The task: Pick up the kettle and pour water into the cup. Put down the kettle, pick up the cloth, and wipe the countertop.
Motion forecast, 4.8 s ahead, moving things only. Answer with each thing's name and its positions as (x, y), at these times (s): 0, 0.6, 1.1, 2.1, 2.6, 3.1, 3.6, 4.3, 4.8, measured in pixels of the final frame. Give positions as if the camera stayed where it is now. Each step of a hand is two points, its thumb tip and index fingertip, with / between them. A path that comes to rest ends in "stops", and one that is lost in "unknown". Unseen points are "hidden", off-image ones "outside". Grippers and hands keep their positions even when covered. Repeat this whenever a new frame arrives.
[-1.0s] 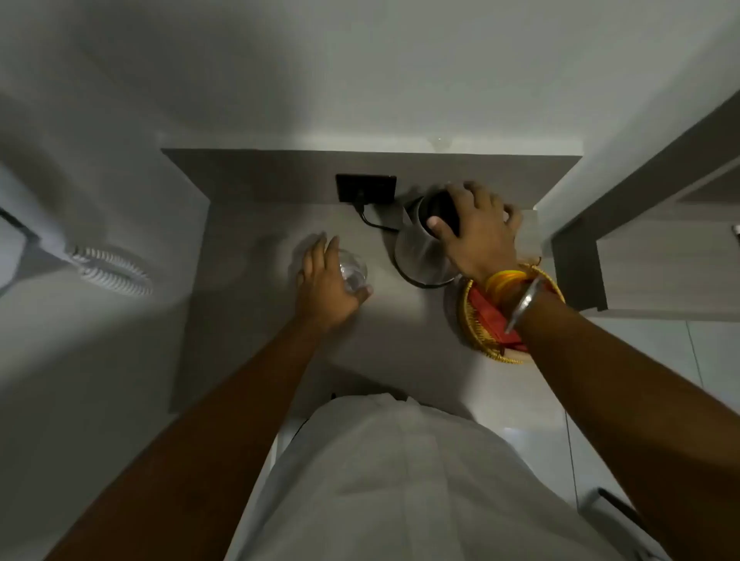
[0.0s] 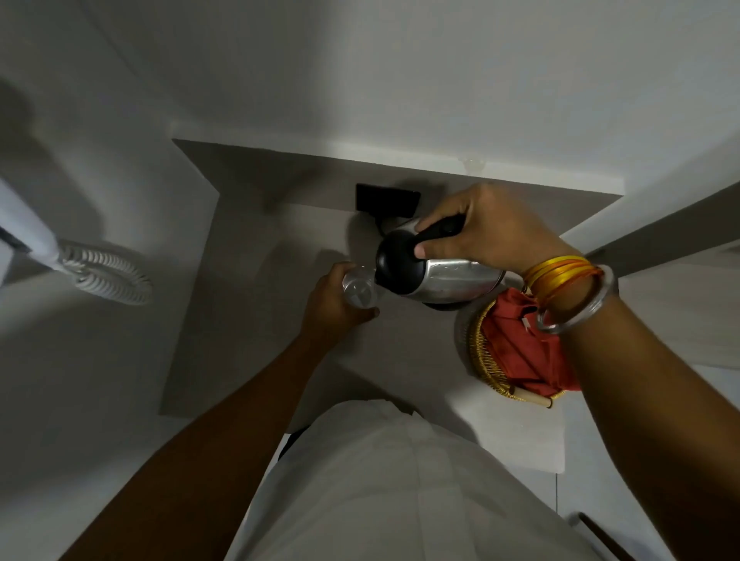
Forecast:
steel electric kettle with black lid and handle: (439, 268) (444, 259) (448, 247) (451, 222) (440, 234) (451, 255) (456, 258) (460, 263) (460, 263)
clear cup: (360, 288) (364, 287) (365, 290) (368, 290) (364, 290) (359, 290) (362, 291) (370, 294) (362, 306)
red cloth: (524, 345) (524, 345) (524, 345) (524, 345) (524, 345) (524, 345) (524, 345) (519, 334) (513, 319)
left hand: (382, 314)/(357, 270) (384, 315)/(359, 270) (381, 317)/(360, 276) (382, 317)/(362, 278) (379, 313)/(361, 280) (380, 313)/(355, 271) (380, 318)/(357, 274) (390, 321)/(367, 275) (381, 333)/(359, 286)
right hand: (417, 247)/(416, 228) (383, 239)/(388, 214) (375, 244)/(383, 215) (369, 241)/(378, 208) (378, 236)/(379, 207) (481, 225)/(477, 212) (513, 229)/(504, 224) (534, 298)/(536, 287) (513, 327)/(526, 304)

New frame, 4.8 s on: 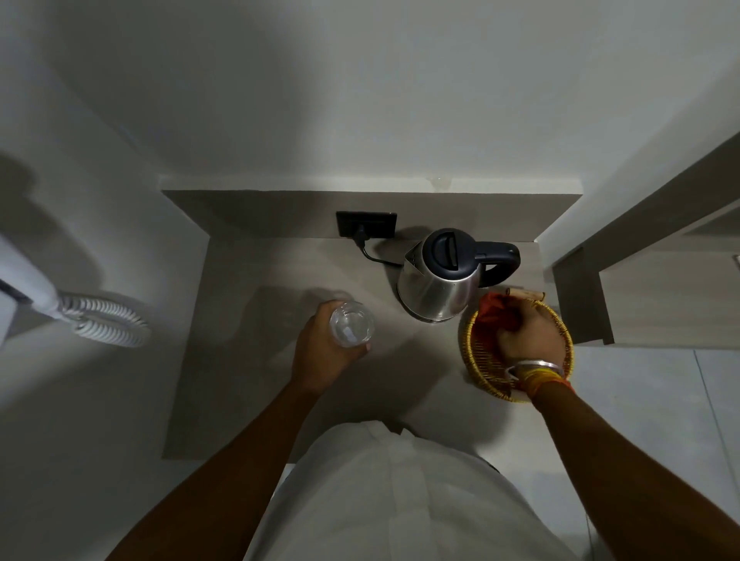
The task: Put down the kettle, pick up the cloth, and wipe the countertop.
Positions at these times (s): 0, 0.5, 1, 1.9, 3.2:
clear cup: (351, 325) (315, 345) (279, 338) (279, 316) (343, 313)
red cloth: (497, 320) (419, 346) (333, 357) (365, 297) (481, 324)
left hand: (373, 349)/(347, 306) (338, 367)/(318, 329) (305, 362)/(280, 321) (308, 342)/(276, 296) (368, 335)/(340, 300)
right hand: (500, 329)/(509, 306) (406, 388)/(421, 350) (342, 417)/(327, 369) (359, 347)/(368, 300) (506, 361)/(494, 339)

